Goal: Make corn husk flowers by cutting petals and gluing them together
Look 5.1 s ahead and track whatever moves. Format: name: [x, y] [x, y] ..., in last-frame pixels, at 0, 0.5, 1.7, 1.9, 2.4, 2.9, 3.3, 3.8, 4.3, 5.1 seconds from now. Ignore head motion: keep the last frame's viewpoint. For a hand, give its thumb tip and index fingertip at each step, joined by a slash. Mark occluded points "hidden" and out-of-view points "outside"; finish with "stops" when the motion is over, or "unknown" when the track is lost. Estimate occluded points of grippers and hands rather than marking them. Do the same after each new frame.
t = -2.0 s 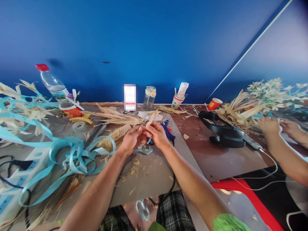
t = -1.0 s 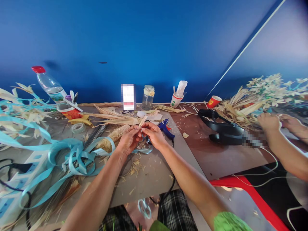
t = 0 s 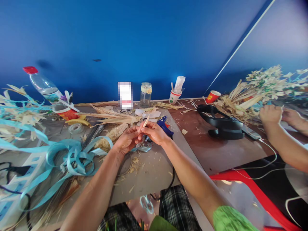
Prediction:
small corn husk petal: [145, 123] [146, 120] [143, 120] [140, 120] [144, 126] [144, 124] [145, 125] [145, 124] [143, 123] [132, 116]
left hand: [143, 130]/[141, 133] [144, 130]/[143, 133] [144, 128]/[142, 131] [141, 126]/[139, 129] [145, 128]/[142, 132] [144, 129]/[141, 132] [143, 129]/[142, 131] [140, 129]/[140, 131] [138, 128]/[139, 129] [132, 126]/[133, 123]
right hand: [141, 129]/[142, 129] [142, 128]/[143, 129] [140, 127]/[140, 128] [140, 128]/[139, 126] [144, 123]/[146, 125] [144, 122]/[146, 126] [145, 123]/[147, 127] [144, 125]/[146, 127] [148, 125]/[146, 123] [149, 122]/[147, 124]

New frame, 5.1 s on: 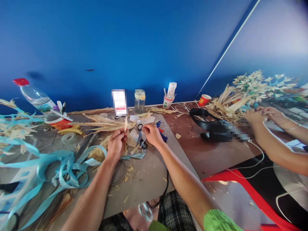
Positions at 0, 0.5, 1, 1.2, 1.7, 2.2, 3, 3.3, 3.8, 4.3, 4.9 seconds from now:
small corn husk petal: [126, 124] [138, 131] [138, 132] [138, 132] [138, 131] [138, 131] [139, 132] [131, 129] [116, 124] [113, 124] hidden
left hand: [126, 135]/[127, 131] [136, 137]/[136, 135] [133, 134]/[137, 134] [131, 134]/[132, 132] [138, 138]/[136, 140] [133, 136]/[133, 141] [137, 138]/[137, 143] [132, 134]/[132, 138] [120, 129]/[122, 132] [117, 129]/[120, 132] [122, 132]/[123, 137]

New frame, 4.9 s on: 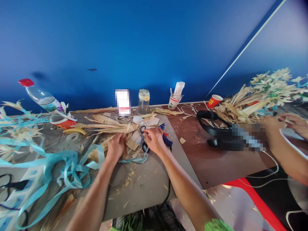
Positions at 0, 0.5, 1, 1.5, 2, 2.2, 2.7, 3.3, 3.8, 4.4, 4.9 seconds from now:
small corn husk petal: hidden hidden [123, 128] [123, 129] [124, 128] [126, 128] [117, 127] [120, 127] [129, 131] [131, 130] [139, 136]
thin wooden stick: hidden hidden hidden hidden hidden [140, 133] [145, 129] [148, 129] [156, 125] [150, 142] [147, 144]
left hand: [124, 135]/[125, 139] [123, 141]/[124, 142] [126, 135]/[125, 138] [127, 136]/[126, 136] [128, 135]/[128, 135] [128, 136]/[128, 137] [123, 133]/[121, 133] [126, 135]/[124, 135] [133, 139]/[133, 140] [133, 137]/[133, 135] [138, 140]/[137, 142]
right hand: [145, 134]/[143, 132] [147, 134]/[144, 134] [145, 133]/[142, 132] [135, 149]/[135, 146] [144, 143]/[140, 136] [148, 138]/[143, 131] [162, 122]/[160, 123] [153, 130]/[148, 128] [157, 127]/[153, 124] [143, 134]/[140, 130] [138, 140]/[137, 142]

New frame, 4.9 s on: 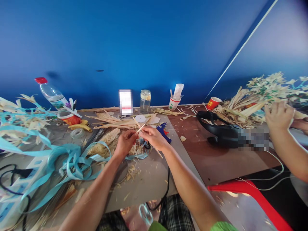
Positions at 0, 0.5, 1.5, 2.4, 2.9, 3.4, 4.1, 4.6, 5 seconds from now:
thin wooden stick: [148, 137] [146, 137] [146, 134] [148, 134] [149, 134] [148, 136] [150, 136] [161, 133] [154, 135]
left hand: [139, 134]/[138, 137] [139, 134]/[140, 138] [137, 135]/[138, 139] [139, 136]/[141, 140] [134, 134]/[135, 137] [138, 135]/[138, 140] [138, 137]/[140, 140] [131, 132]/[132, 135] [136, 134]/[137, 138]
right hand: [139, 133]/[139, 136] [140, 131]/[145, 139] [144, 132]/[144, 137] [144, 128]/[148, 139] [149, 121]/[146, 134] [141, 129]/[146, 143] [145, 129]/[154, 140] [161, 115]/[159, 132] unknown

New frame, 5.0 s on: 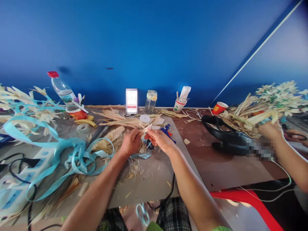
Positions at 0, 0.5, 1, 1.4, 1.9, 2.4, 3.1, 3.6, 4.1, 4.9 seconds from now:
small corn husk petal: [147, 129] [144, 132] [145, 132] [144, 130] [135, 122] [129, 121] [130, 123] [130, 122] [137, 124] [162, 119]
thin wooden stick: [160, 135] [152, 137] [155, 138] [168, 136] [161, 136] [159, 135] [161, 133] [160, 134] [159, 142] [159, 140]
left hand: [140, 133]/[141, 137] [142, 136]/[143, 140] [142, 137]/[144, 140] [137, 133]/[138, 137] [133, 129]/[135, 131] [132, 127]/[131, 127] [134, 130]/[133, 131] [135, 129]/[135, 130] [139, 131]/[138, 133] [142, 135]/[142, 138]

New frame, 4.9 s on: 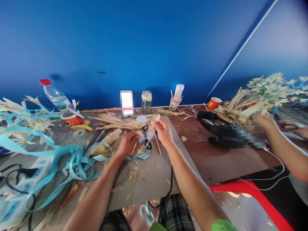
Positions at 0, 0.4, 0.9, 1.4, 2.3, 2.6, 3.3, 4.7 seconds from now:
small corn husk petal: [157, 119] [155, 114] [145, 109] stops
wide corn husk piece: [133, 145] [133, 145] [133, 145] [133, 145] [133, 145] [137, 139] [138, 132] hidden
left hand: [139, 136]/[139, 140] [135, 135]/[138, 136] [136, 136]/[138, 139] [135, 135]/[137, 136] [130, 132]/[132, 133] [138, 140]/[132, 138] [137, 130]/[136, 126] unknown
right hand: [152, 123]/[152, 126] [151, 117]/[151, 121] [144, 112]/[145, 115] [149, 114]/[149, 116] [143, 135]/[141, 134] [145, 133]/[143, 132] [135, 139]/[138, 140] [148, 133]/[147, 133]

